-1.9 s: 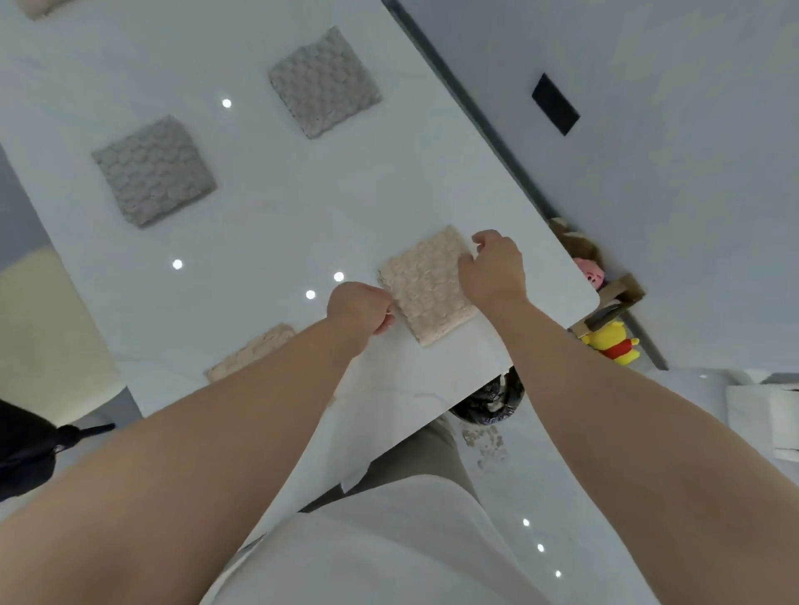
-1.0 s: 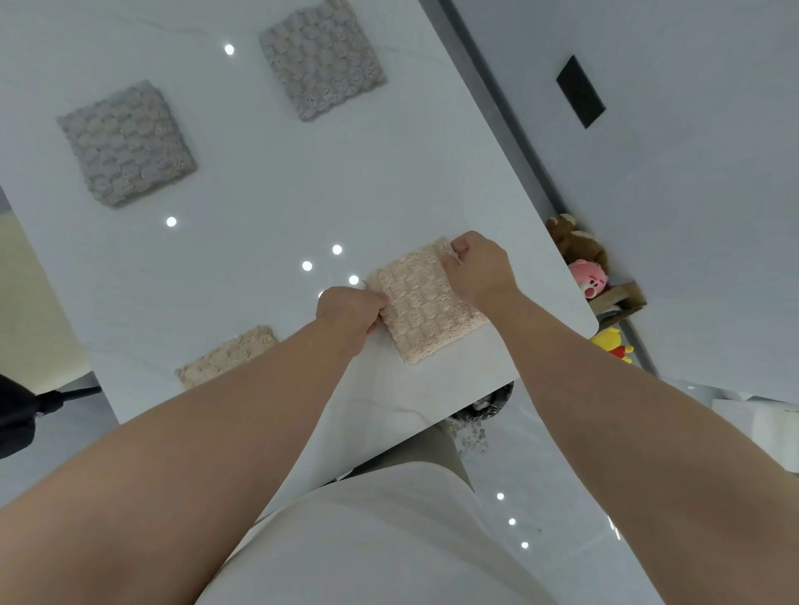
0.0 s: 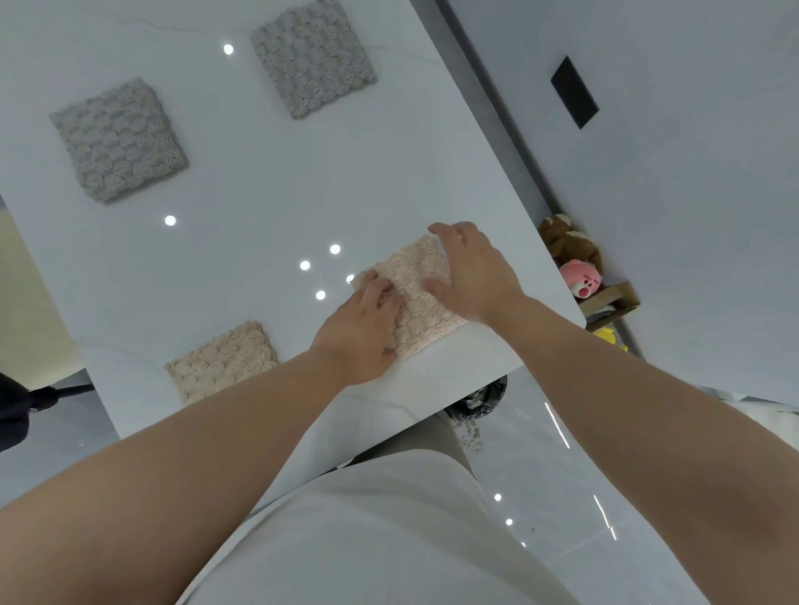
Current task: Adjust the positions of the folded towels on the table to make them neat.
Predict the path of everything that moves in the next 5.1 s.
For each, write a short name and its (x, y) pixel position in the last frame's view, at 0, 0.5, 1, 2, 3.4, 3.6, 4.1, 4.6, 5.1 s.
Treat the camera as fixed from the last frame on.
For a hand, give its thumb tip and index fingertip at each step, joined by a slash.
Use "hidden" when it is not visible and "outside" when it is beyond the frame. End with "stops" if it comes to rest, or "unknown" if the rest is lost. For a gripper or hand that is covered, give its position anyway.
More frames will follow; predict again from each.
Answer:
folded beige towel: (413, 294) (417, 296) (413, 298) (434, 297) stops
left hand: (394, 353)/(394, 297) (409, 335)/(374, 272) (408, 347)/(368, 267) (122, 401)/(136, 386) (15, 37)/(33, 41) outside outside outside outside
right hand: (423, 279)/(434, 227) (446, 324)/(412, 256) (445, 324)/(412, 248) (166, 372)/(177, 374) (79, 92)/(96, 105) (100, 26)/(118, 37) outside outside outside

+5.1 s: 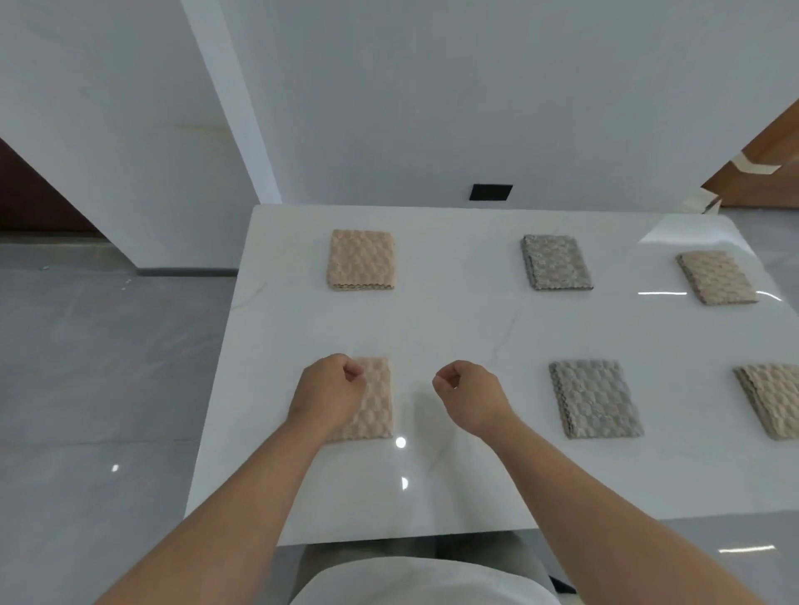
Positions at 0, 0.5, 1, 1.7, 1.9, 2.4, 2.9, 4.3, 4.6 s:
left hand: (357, 374)/(361, 370) (301, 425)/(309, 424) (296, 430)/(302, 441) (318, 413)/(313, 422) (318, 416)/(310, 425) (309, 421)/(298, 406) (315, 362)/(319, 362) (316, 416)/(304, 410) (315, 422)/(303, 434)
right hand: (442, 376)/(440, 380) (384, 415)/(386, 417) (379, 428)/(369, 419) (366, 434)/(360, 419) (364, 436)/(358, 415) (364, 435)/(356, 415) (386, 373)/(388, 354) (383, 410)/(391, 418) (388, 427)/(385, 427)

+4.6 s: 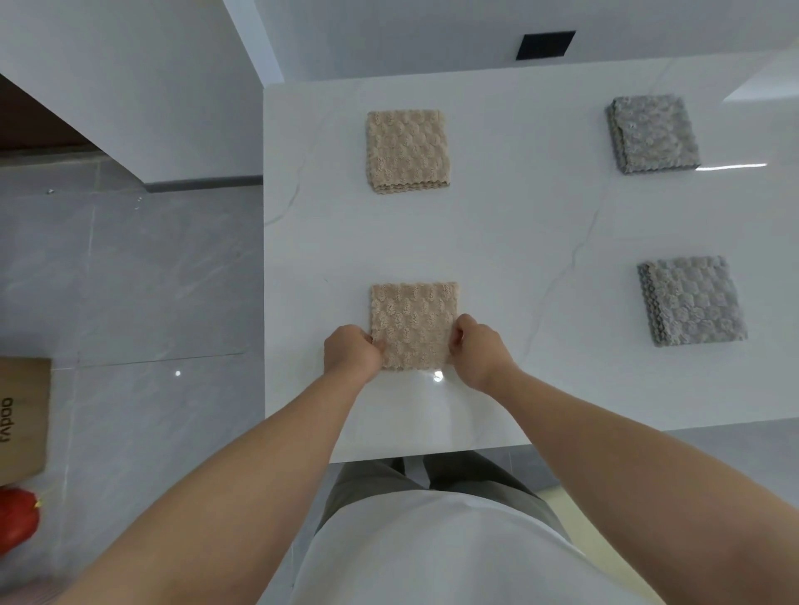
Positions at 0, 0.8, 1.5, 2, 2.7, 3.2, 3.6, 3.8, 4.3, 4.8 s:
left hand: (382, 342)/(373, 355) (376, 356)/(378, 349) (398, 343)/(403, 297) (393, 323)/(394, 294) (297, 351)/(304, 340) (228, 342)/(239, 337) (229, 236)/(240, 234) (268, 182)/(285, 179) (387, 118)/(385, 106) (391, 119)/(382, 116)
right hand: (462, 344)/(459, 343) (456, 360)/(452, 348) (441, 348)/(436, 294) (448, 321)/(442, 295) (357, 328)/(352, 319) (280, 362)/(284, 353) (318, 292)/(321, 286) (340, 251)/(345, 247) (374, 196)/(381, 200) (379, 172)/(371, 176)

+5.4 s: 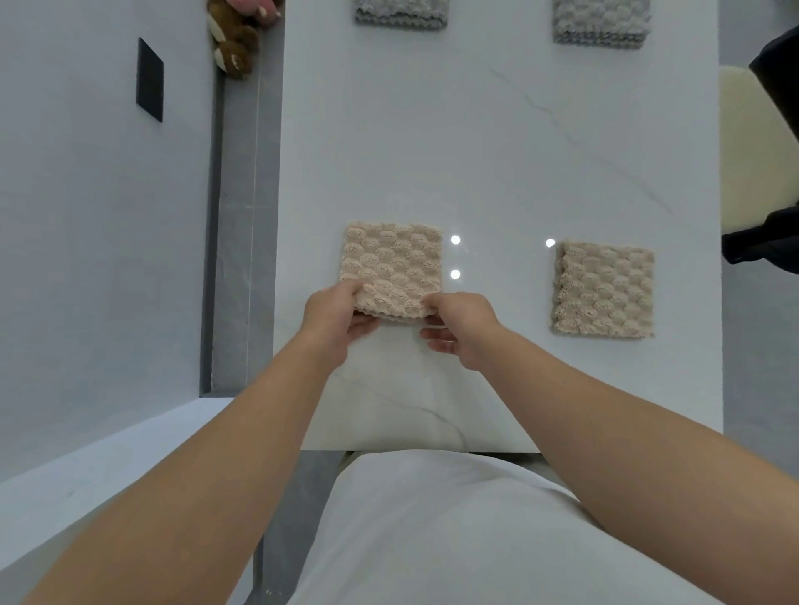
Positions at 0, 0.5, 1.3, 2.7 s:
left hand: (366, 283)/(370, 286) (366, 281)/(385, 281) (381, 294)/(370, 294) (380, 298)/(382, 232)
right hand: (425, 305)/(429, 310) (433, 279)/(424, 281) (434, 324)/(440, 302) (410, 298)/(416, 230)

